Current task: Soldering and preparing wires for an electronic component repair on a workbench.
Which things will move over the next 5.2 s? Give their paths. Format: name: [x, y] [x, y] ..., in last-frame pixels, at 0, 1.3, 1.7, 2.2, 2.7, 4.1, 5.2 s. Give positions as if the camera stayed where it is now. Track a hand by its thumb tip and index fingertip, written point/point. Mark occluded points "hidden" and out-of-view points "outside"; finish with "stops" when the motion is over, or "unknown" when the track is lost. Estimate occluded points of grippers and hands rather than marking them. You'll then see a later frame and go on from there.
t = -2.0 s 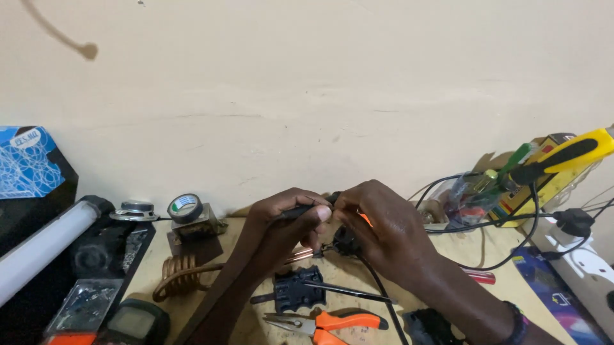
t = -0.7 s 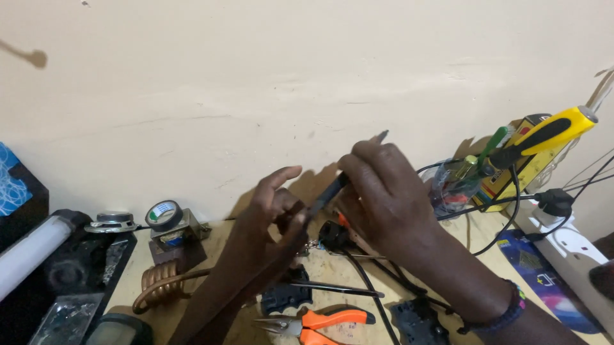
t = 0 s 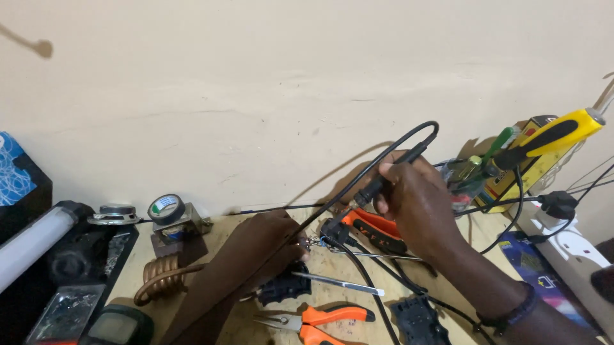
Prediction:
black soldering iron: [376, 185] [353, 215] [395, 188] [384, 189] [380, 186] [374, 184] [339, 211]
copper coil heating element: [171, 278] [168, 260] [168, 256] [171, 253] [170, 254] [168, 258] [184, 257]
black power cord with connector: [370, 286] [370, 286] [370, 286] [370, 286] [370, 286] [370, 286] [375, 313]
left hand: [302, 254]/[295, 250] [305, 226]/[299, 228] [297, 225]/[300, 222] [306, 220]/[302, 218] [287, 205]/[303, 204] [290, 198]/[294, 189] [293, 202]/[296, 195]
right hand: [389, 167]/[380, 183] [357, 218]/[354, 206] [406, 170]/[391, 183] [391, 175]/[380, 190] [391, 172]/[377, 188] [366, 203]/[371, 184] [327, 230]/[317, 221]

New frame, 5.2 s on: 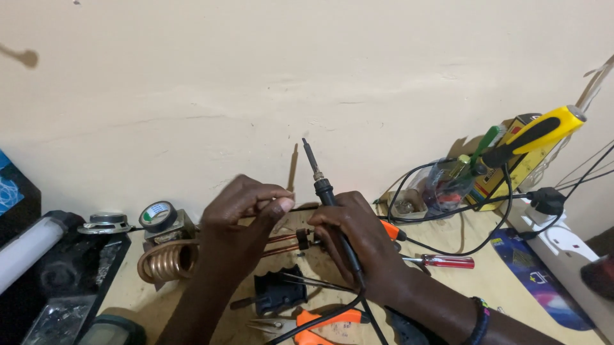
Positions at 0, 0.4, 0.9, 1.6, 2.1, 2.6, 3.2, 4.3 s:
black soldering iron: [332, 211] [335, 202] [337, 201] [338, 199] [338, 199] [343, 204] stops
black power cord with connector: [368, 311] [367, 309] [367, 306] [365, 304] [364, 303] [359, 295] stops
left hand: [285, 203]/[289, 196] [268, 201]/[283, 193] [289, 207]/[305, 205] [303, 219]/[314, 214] [296, 208]/[292, 222] [303, 208]/[301, 214] [307, 209]/[317, 215] [302, 222]/[313, 220]
right hand: [321, 230]/[310, 221] [320, 231]/[312, 218] [322, 229]/[312, 215] [326, 222]/[317, 211] [328, 226]/[320, 211] [338, 225]/[330, 220] stops

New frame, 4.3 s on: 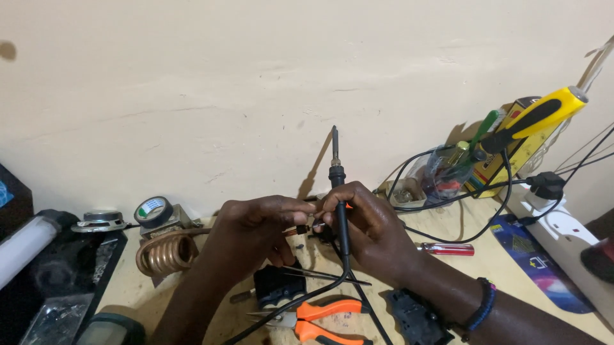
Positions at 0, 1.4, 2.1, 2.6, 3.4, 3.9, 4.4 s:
black soldering iron: [341, 196] [341, 196] [341, 198] [379, 192] [373, 182] stops
copper coil heating element: [174, 254] [176, 254] [174, 255] [163, 257] [165, 256] [162, 254] [157, 257]
left hand: [295, 216]/[307, 214] [295, 232]/[311, 219] [304, 226]/[308, 222] [297, 225]/[299, 220] [295, 224]/[292, 221] [293, 217]/[293, 217] [287, 211]/[287, 218]
right hand: [331, 214]/[324, 214] [334, 213]/[325, 213] [330, 213]/[325, 217] [357, 202]/[354, 158] [384, 159]/[371, 182] [383, 160]/[378, 187] [373, 164]/[373, 185]

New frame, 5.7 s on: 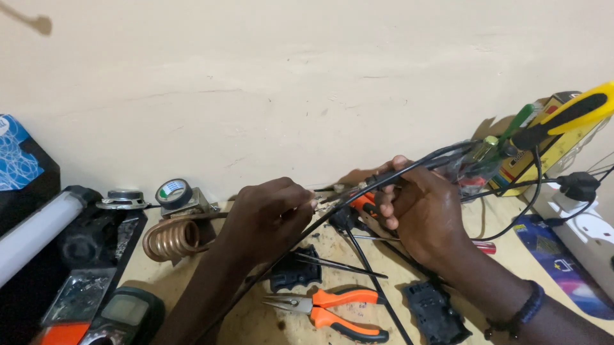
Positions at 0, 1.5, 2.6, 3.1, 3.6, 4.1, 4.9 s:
left hand: [310, 207]/[300, 218] [313, 204]/[304, 219] [308, 203]/[306, 213] [311, 205]/[308, 211] [313, 206]/[308, 211] [307, 205]/[315, 208] [310, 197]/[319, 205]
right hand: [401, 167]/[397, 172] [400, 163]/[405, 188] [396, 162]/[400, 186] [398, 164]/[403, 188] [397, 157]/[393, 167] [397, 155]/[401, 171] [397, 154]/[399, 173]

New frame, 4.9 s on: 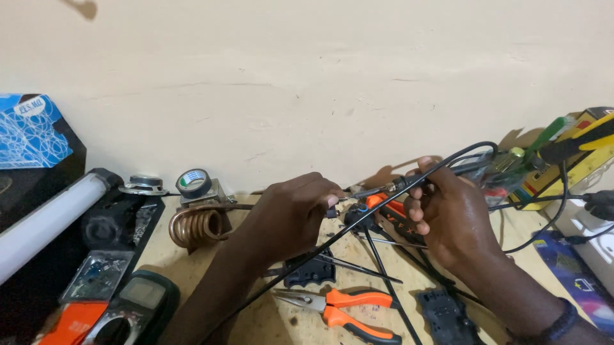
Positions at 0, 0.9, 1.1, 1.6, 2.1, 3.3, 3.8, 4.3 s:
black soldering iron: [414, 180] [415, 180] [416, 180] [430, 166] [129, 193] [87, 269] stops
metal tweezers: [359, 268] [359, 268] [359, 268] [359, 268] [359, 268] [359, 268] [359, 268] [383, 238]
left hand: [334, 195]/[340, 204] [351, 215]/[334, 195] [347, 224]/[336, 193] [336, 215]/[333, 196] [347, 218]/[349, 198] [335, 215]/[330, 190] [335, 216]/[322, 208] [332, 209]/[317, 211]
right hand: [423, 159]/[424, 178] [423, 161]/[427, 178] [423, 160]/[426, 177] [451, 144]/[427, 164] [111, 206]/[95, 204] [367, 241]/[366, 239] [357, 249]/[359, 247] [389, 236]/[377, 237]

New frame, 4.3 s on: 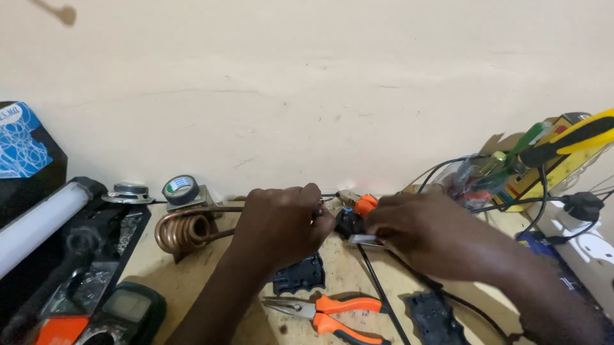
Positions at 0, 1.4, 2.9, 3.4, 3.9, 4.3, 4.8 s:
copper coil heating element: [192, 231] [197, 231] [199, 230] [200, 231] [199, 234] [199, 234] [229, 260]
metal tweezers: [372, 241] [360, 206] [357, 206] [358, 207] [361, 203] [358, 212] [355, 218]
left hand: [322, 212]/[307, 215] [329, 227]/[323, 215] [338, 235]/[336, 214] [321, 230]/[334, 216] [322, 220]/[325, 214] [330, 210]/[327, 213] [273, 199]/[266, 197]
right hand: [378, 238]/[367, 239] [357, 204]/[351, 209] [357, 215]/[351, 219] [349, 222]/[345, 215] [354, 227]/[342, 222] [348, 227]/[341, 220] [343, 225]/[337, 222]

